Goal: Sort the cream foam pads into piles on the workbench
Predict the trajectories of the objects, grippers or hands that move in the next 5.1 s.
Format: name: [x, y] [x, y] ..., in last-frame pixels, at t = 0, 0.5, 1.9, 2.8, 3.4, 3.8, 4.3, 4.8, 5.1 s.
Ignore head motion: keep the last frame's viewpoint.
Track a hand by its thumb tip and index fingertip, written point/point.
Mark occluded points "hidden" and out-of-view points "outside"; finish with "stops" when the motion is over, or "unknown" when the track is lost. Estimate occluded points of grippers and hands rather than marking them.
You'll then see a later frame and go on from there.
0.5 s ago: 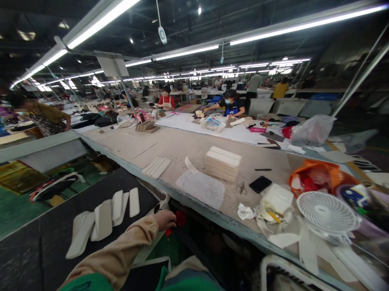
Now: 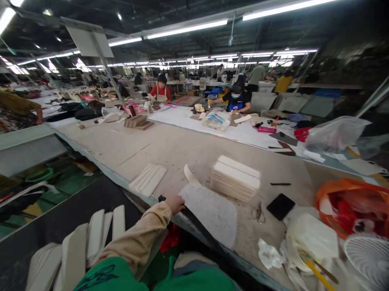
long black fabric strip: [205, 236] hidden [203, 194] stops
single thin cream strip: [190, 175] [189, 172] [182, 160] stops
left hand: [184, 207]/[183, 207] [185, 173]/[190, 170] [202, 172]/[202, 176] [185, 183]/[185, 182] [217, 177]/[218, 188] [226, 171]/[229, 181] [227, 172]/[232, 181] stops

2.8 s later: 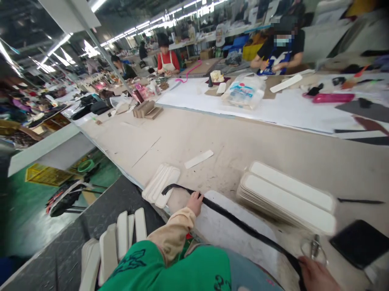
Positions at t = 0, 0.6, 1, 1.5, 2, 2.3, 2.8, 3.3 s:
stack of cream foam pads: [284, 205] [284, 205] [278, 200] [276, 199] [275, 200] [276, 202] [277, 202] [276, 205]
left hand: [205, 201]/[204, 197] [252, 202]/[253, 211] [268, 195]/[273, 206] [270, 194]/[276, 205] [271, 196]/[279, 206] [271, 197]/[278, 205] [272, 198]/[277, 204] [269, 198]/[274, 203]

